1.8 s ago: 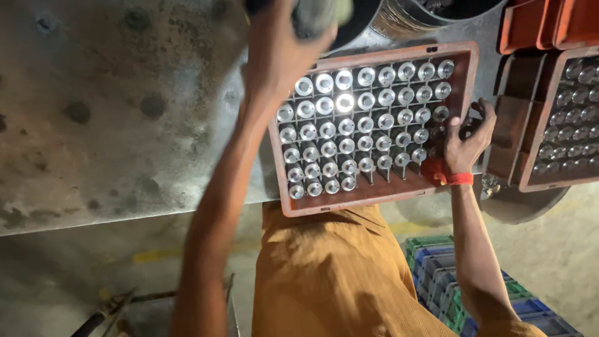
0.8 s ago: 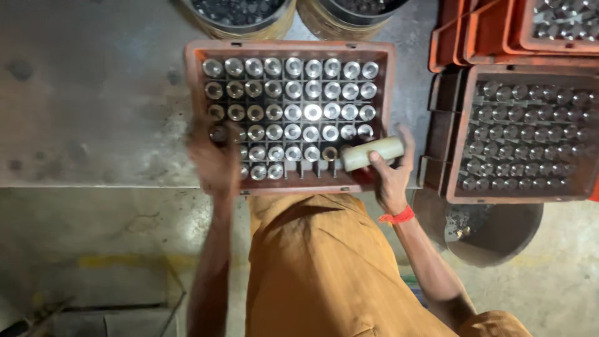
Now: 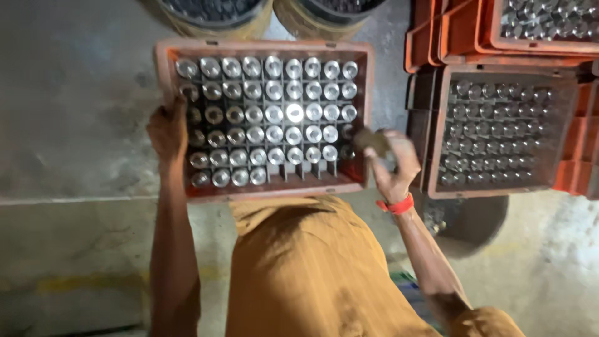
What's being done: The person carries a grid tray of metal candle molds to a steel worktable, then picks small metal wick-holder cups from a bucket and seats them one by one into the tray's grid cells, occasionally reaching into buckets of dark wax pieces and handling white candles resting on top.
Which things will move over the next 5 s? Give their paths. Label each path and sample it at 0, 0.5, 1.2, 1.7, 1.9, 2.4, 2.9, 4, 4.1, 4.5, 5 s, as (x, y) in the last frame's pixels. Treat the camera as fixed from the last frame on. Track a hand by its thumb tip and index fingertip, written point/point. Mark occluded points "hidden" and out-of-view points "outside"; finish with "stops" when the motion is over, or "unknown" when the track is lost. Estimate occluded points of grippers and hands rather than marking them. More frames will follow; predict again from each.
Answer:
cream-white cylinder: (374, 143) (370, 121) (361, 112) (365, 69) (383, 48) (342, 54) (353, 83) (366, 132) (337, 153) (355, 149) (312, 156)
left hand: (183, 97)/(177, 115) (187, 96)/(177, 110) (189, 98)/(180, 115) (190, 96)/(182, 117) (193, 98)/(185, 118) (194, 97)/(188, 114) (199, 97)/(194, 103) (192, 89)/(184, 104) (191, 90)/(180, 103) (191, 91)/(179, 106) (196, 90)/(186, 105)
right hand: (362, 151)/(380, 135) (364, 128)/(378, 112) (362, 110)/(373, 92) (368, 72)/(386, 46) (367, 55)/(378, 35) (329, 61)/(343, 31) (347, 88)/(364, 64) (355, 136)/(371, 118) (331, 158)/(339, 140) (350, 159)/(366, 145) (307, 166)/(311, 152)

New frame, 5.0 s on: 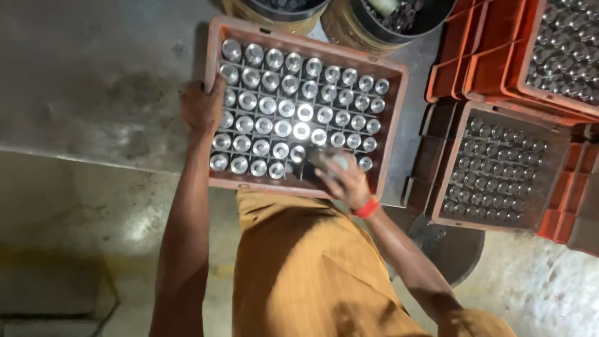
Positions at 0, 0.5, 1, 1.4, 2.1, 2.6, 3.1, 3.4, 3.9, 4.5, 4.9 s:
cream-white cylinder: (329, 161) (320, 133) (330, 134) (339, 135) (333, 85) (356, 65) (382, 61) (372, 79) (346, 70) (304, 36) (314, 69)
left hand: (223, 76)/(207, 88) (228, 75)/(215, 89) (232, 76)/(220, 92) (231, 76)/(217, 90) (231, 77)/(216, 91) (231, 81)/(221, 96) (233, 81)/(219, 95) (233, 82)/(219, 97) (237, 82)/(220, 97) (240, 76)/(227, 93) (242, 76)/(229, 90)
right hand: (322, 171)/(331, 157) (316, 141)/(326, 123) (318, 147)/(327, 135) (333, 142)/(344, 126) (327, 96)/(341, 69) (340, 74)/(358, 50) (369, 66)/(398, 41) (358, 84)/(373, 64) (336, 80)/(356, 53) (291, 52)/(304, 23) (312, 76)/(327, 47)

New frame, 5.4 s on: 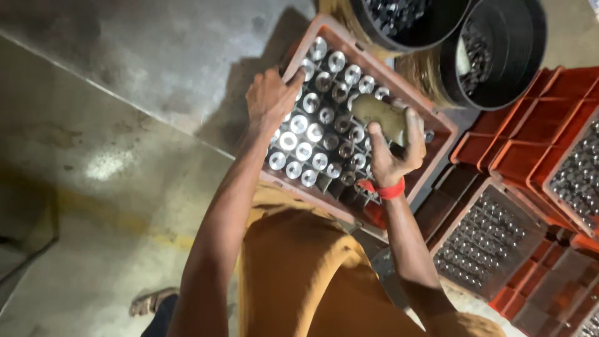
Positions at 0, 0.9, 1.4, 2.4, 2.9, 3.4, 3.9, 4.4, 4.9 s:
cream-white cylinder: (380, 116) (331, 156) (343, 173) (339, 172) (314, 144) (299, 149) (313, 174) (276, 171) (320, 157)
reddish grid tray of metal molds: (352, 127) (355, 125) (356, 123) (357, 123) (356, 124) (358, 135) (360, 141) stops
left hand: (304, 71)/(281, 78) (305, 67)/(281, 68) (307, 66)/(283, 72) (310, 69)/(286, 72) (294, 71)/(298, 50) (293, 64)/(283, 81) (293, 86)/(298, 62) (291, 91)/(294, 69) (290, 91)/(292, 70)
right hand: (363, 121)/(383, 105) (315, 160)/(325, 145) (327, 179)/(346, 168) (333, 174)/(344, 162) (300, 152)/(308, 131) (289, 153)/(306, 136) (301, 178)/(321, 170) (268, 181)/(275, 164) (305, 165)/(328, 158)

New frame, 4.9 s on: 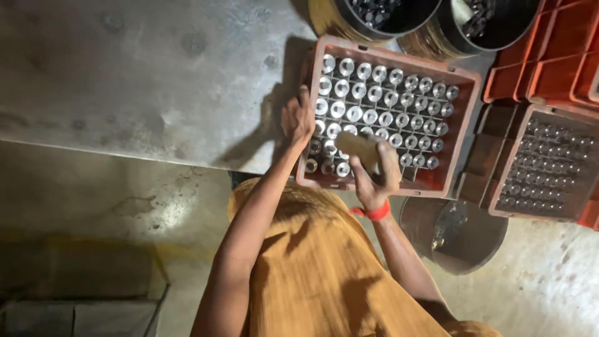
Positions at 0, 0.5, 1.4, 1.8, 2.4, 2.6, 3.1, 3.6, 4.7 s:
cream-white cylinder: (358, 148) (348, 132) (350, 80) (376, 66) (364, 56) (360, 65) (399, 59) (376, 88) (364, 179)
left hand: (308, 98)/(304, 79) (305, 89)/(299, 97) (310, 99)/(303, 80) (309, 93)/(307, 75) (314, 102)/(310, 82) (316, 92)/(311, 80) (315, 85)/(316, 101) (310, 100)/(305, 81) (252, 207)/(254, 214)
right hand: (348, 159)/(366, 146) (346, 138)/(357, 118) (344, 88)/(356, 65) (363, 76)/(382, 54) (358, 60)/(374, 36) (366, 65)/(383, 38) (389, 67)/(416, 43) (374, 89)/(391, 67) (371, 165)/(365, 164)

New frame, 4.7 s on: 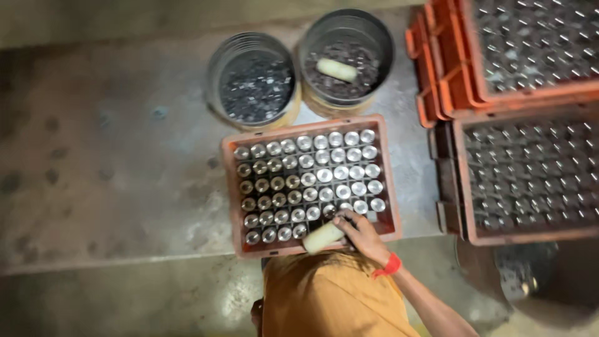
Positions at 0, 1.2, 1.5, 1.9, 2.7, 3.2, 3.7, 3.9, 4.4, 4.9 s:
cream-white cylinder: (324, 237) (247, 83) stops
shiny metal cylinder mold: (257, 151) (257, 151) (257, 151) (257, 151) (273, 149) (263, 149) stops
shiny metal cylinder mold: (244, 170) (244, 170) (244, 170) (244, 170) (244, 170) (250, 167) (255, 164) (257, 163) (258, 179) (256, 166)
shiny metal cylinder mold: (260, 168) (260, 168) (260, 168) (260, 168) (260, 168) (264, 165) (268, 163) (269, 162) (299, 174) (272, 163)
left hand: (258, 285)/(264, 291) (208, 229)/(201, 227) (262, 186)/(254, 175) (262, 163)/(247, 144) (239, 142)/(236, 137) (262, 163)/(260, 147) (269, 163)/(251, 146) (268, 163)/(254, 146) (256, 165)/(250, 158) (265, 190)/(262, 179)
right hand: (333, 221)/(334, 219) (303, 222)/(307, 207) (297, 200)/(304, 184) (272, 159)/(275, 142) (289, 135)/(292, 127) (279, 163)/(276, 146) (269, 166)/(274, 156) (266, 166)/(271, 159) (299, 156)/(299, 150) (290, 188)/(290, 176)

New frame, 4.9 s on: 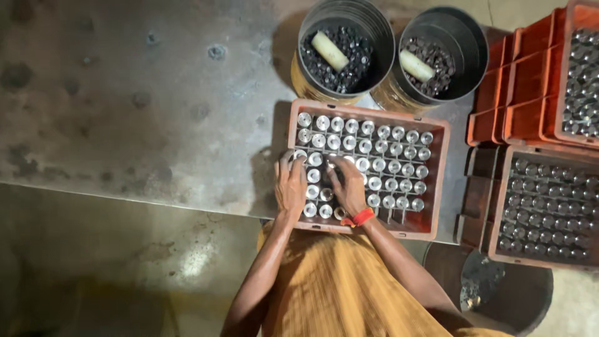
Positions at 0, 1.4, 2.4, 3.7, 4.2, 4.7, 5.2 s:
shiny metal cylinder mold: (310, 210) (310, 210) (310, 210) (310, 210) (312, 208) (332, 216) (310, 213)
left hand: (302, 165)/(303, 153) (300, 189)/(294, 171) (298, 202)/(305, 183) (293, 219)/(303, 203) (298, 210)/(293, 206) (304, 219)/(295, 201) (280, 160)/(272, 152)
right hand: (329, 169)/(331, 157) (319, 189)/(320, 178) (326, 196)/(326, 181) (329, 210)/(329, 197) (309, 212)/(316, 192) (323, 219)/(328, 209) (349, 186)/(350, 176)

